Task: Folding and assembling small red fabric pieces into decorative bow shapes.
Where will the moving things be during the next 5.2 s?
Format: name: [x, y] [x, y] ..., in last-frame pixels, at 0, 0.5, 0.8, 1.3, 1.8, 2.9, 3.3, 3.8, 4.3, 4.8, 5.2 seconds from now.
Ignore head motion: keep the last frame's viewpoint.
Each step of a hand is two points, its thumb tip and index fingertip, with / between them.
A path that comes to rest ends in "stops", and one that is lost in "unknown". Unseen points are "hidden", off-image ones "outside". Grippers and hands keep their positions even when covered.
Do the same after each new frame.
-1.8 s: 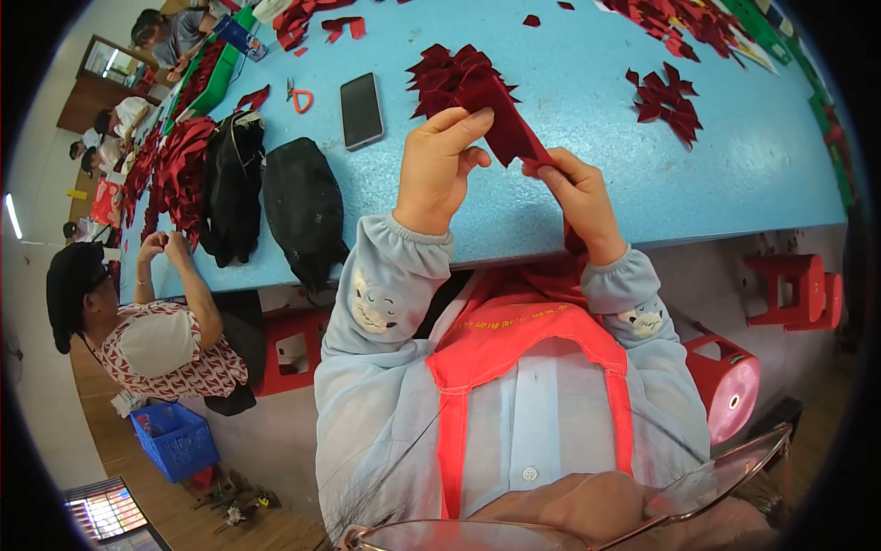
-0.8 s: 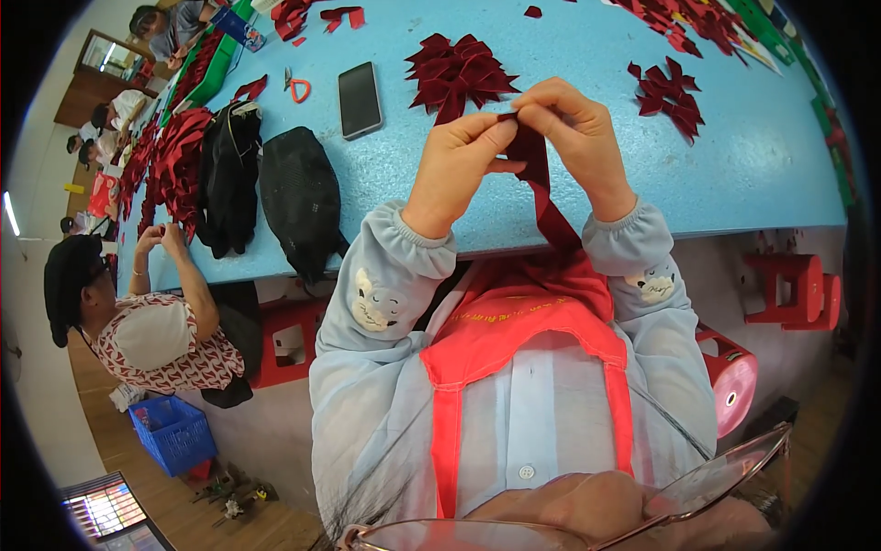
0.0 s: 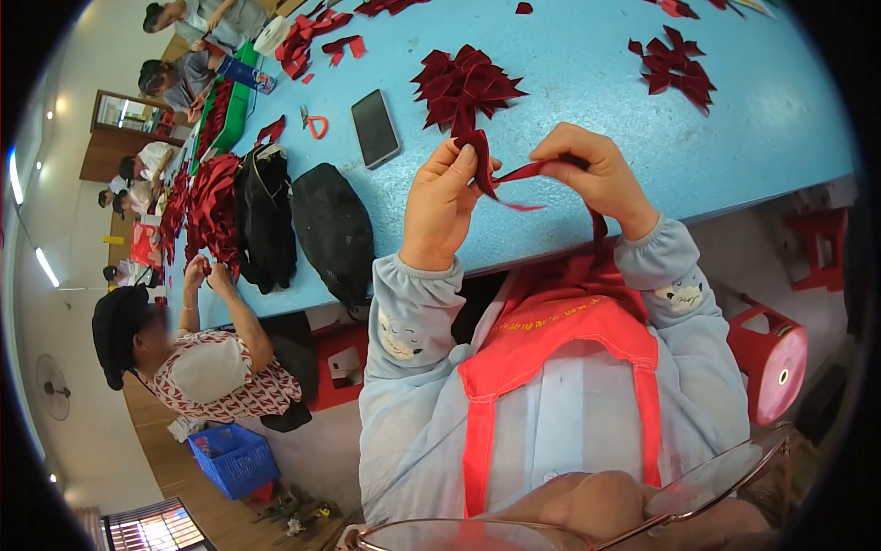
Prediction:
dark red velvet ribbon: [487, 168] [515, 191] [524, 192] [519, 193] [512, 192] [528, 204] [528, 210] [523, 214] [526, 223] [538, 219] [536, 221]
left hand: [466, 147]/[482, 145] [495, 175]/[511, 177] [513, 192]/[515, 190] [513, 197]/[513, 166] [502, 195]/[507, 172] [518, 199]/[524, 188] [520, 199]/[528, 188] unknown
right hand: [552, 165]/[542, 154] [551, 166]/[536, 158] [551, 158]/[537, 153] [540, 162]/[530, 158] [527, 168]/[521, 175] [535, 183]/[535, 181] [543, 185]/[543, 176] [560, 206]/[536, 191] [558, 209]/[538, 192] [554, 201]/[547, 186] [555, 204]/[550, 192]

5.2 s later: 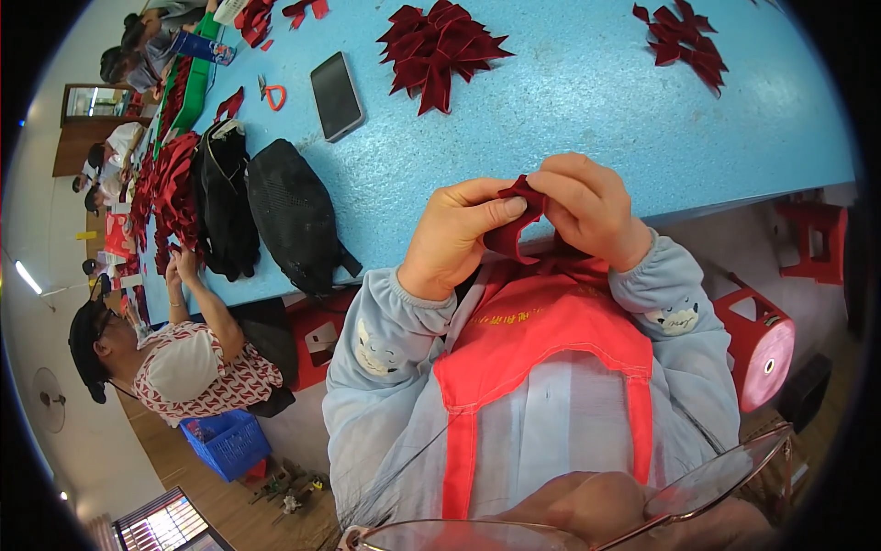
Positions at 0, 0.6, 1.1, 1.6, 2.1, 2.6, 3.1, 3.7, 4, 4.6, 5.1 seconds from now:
dark red velvet ribbon: [523, 209] [513, 221] [509, 221] [508, 213] [503, 201] [498, 201] [505, 193] [503, 197] [500, 192] [500, 148] [500, 101]
left hand: [517, 203]/[526, 185] [513, 213]/[523, 196] [505, 211]/[510, 193] [504, 205]/[507, 188] [493, 180]/[505, 162] [479, 166]/[494, 163] [474, 157]/[489, 155] [496, 199]/[492, 191] [492, 193]/[494, 183] [496, 160]/[499, 154] [489, 91]/[506, 87]
right hand: [546, 190]/[541, 177] [558, 214]/[530, 203] [539, 215]/[524, 187] [535, 198]/[524, 192] [529, 185]/[527, 179] [523, 186]/[519, 179] [514, 178]/[517, 170] [529, 182]/[525, 176] [535, 163]/[530, 157] [531, 128]/[534, 116] [529, 167]/[512, 151]

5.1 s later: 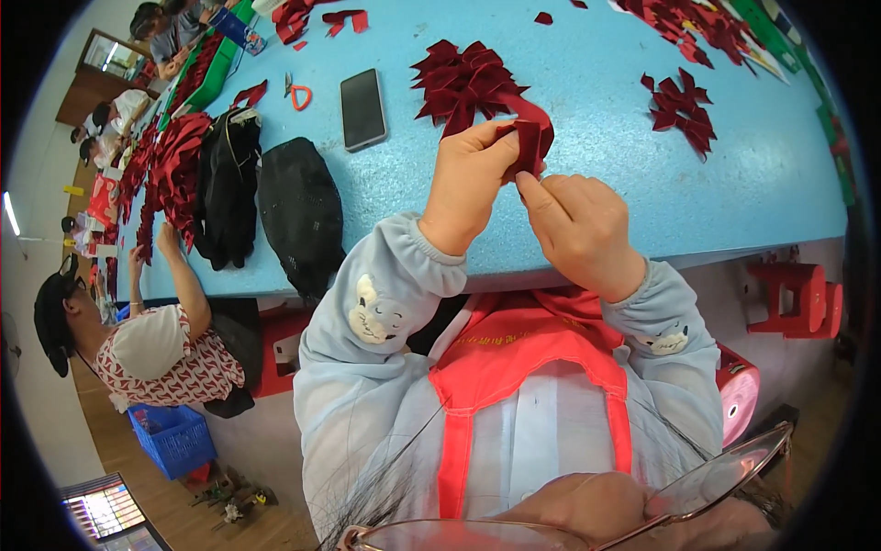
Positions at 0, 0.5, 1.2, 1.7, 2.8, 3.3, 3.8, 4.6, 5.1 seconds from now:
dark red velvet ribbon: [529, 142] [539, 165] [563, 185] [558, 188] [561, 166] [565, 153] [556, 166] [557, 177] [568, 195]
left hand: [521, 132]/[534, 131] [532, 152]/[549, 148] [545, 167]/[553, 155] [547, 166]/[555, 162] [540, 149]/[523, 138] [559, 190]/[555, 182] [558, 193]/[558, 199] [553, 209]/[551, 206] [559, 238]/[559, 230]
right hand: [542, 201]/[533, 184] [578, 170]/[567, 137] [580, 163]/[570, 149] [573, 162]/[563, 145] [581, 149]/[576, 143] [583, 146]/[580, 138] [575, 157]/[560, 153] [582, 160]/[568, 157] [589, 180]/[576, 179]

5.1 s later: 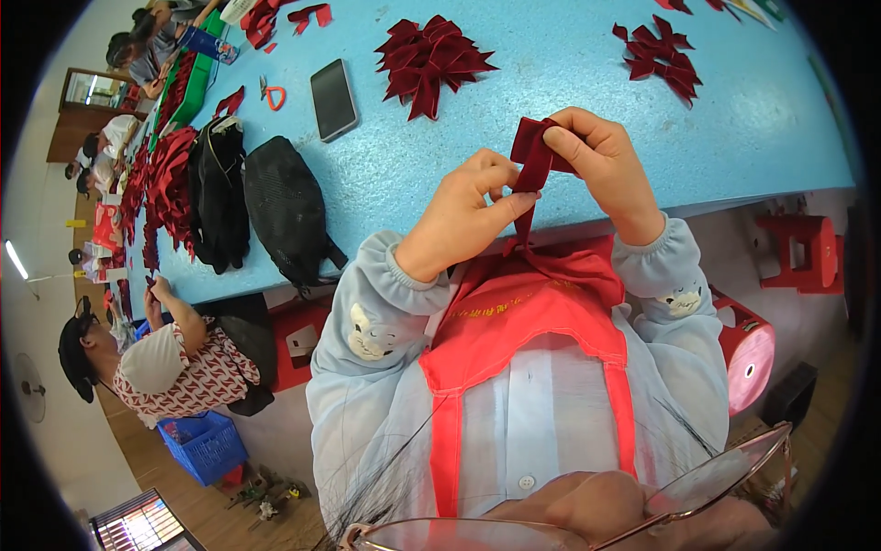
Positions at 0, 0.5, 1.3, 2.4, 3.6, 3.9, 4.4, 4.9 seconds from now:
dark red velvet ribbon: [534, 152] [536, 144] [530, 145] [524, 149] [532, 164] [533, 162] [552, 179] [559, 164]
left hand: [531, 197]/[532, 189] [540, 172]/[546, 184] [531, 159]/[532, 164] [536, 168]/[539, 177] [528, 146]/[527, 108] [529, 134]/[536, 109] [550, 178]/[553, 193] [561, 161]/[566, 165]
right hand: [553, 132]/[541, 134] [552, 138]/[547, 126] [545, 134]/[530, 133] [538, 133]/[528, 135] [545, 215]/[541, 213] [550, 198]/[549, 192] [564, 227]/[563, 219] [570, 201]/[570, 197]

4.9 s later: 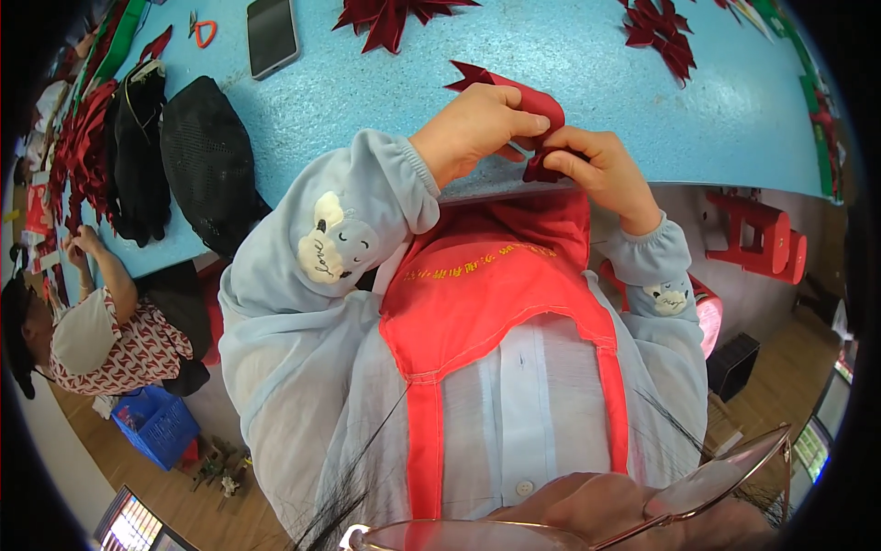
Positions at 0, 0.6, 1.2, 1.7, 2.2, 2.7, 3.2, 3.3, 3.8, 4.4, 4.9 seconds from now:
dark red velvet ribbon: [542, 121] [543, 102] [547, 97] [585, 105] [565, 86] [551, 82] [545, 80] [541, 79] [497, 92] [515, 102] [514, 109]
left hand: [548, 119]/[549, 123] [542, 96]/[547, 102] [561, 108]/[562, 91] [548, 161]/[580, 154] [548, 119]/[544, 89] [533, 135]/[549, 101] [513, 104]/[536, 87] [510, 78]/[524, 61] [490, 72]/[494, 62] [489, 113]/[513, 108] [483, 128]/[515, 123]
right hand: [551, 164]/[550, 159] [553, 145]/[554, 135] [550, 130]/[541, 116] [587, 79]/[574, 65] [594, 61]/[587, 40] [584, 70]/[577, 47] [565, 72]/[558, 53] [551, 76]/[542, 61] [516, 95]/[504, 98] [521, 86]/[508, 92] [519, 94]/[504, 99]

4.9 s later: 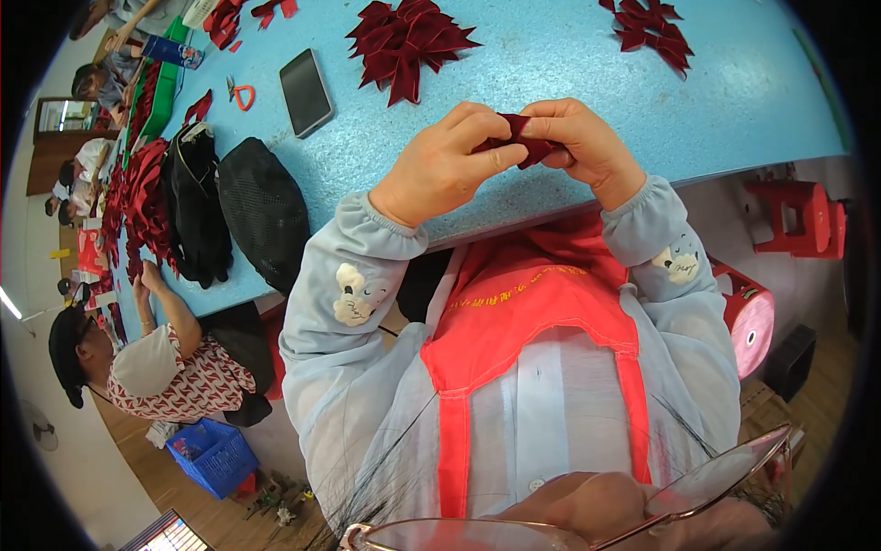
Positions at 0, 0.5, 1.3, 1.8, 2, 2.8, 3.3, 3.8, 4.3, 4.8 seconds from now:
dark red velvet ribbon: [523, 138] [515, 133] [519, 144] [514, 148] [515, 141] [513, 145] [511, 140] [514, 140] [509, 137] [504, 139]
left hand: [499, 160]/[523, 151] [496, 163]/[520, 148] [490, 168]/[510, 149] [488, 179]/[517, 159] [486, 172]/[516, 155] [491, 149]/[504, 130] [490, 145]/[501, 130] [493, 146]/[503, 134] [498, 137]/[498, 120] [492, 142]/[501, 112]
right hand: [526, 122]/[515, 129] [521, 120]/[509, 129] [543, 135]/[505, 129] [540, 156]/[503, 133] [543, 153]/[503, 129] [515, 141]/[496, 127] [516, 127]/[502, 124] [516, 130]/[519, 126] [519, 121]/[517, 123] [507, 121]/[505, 123]

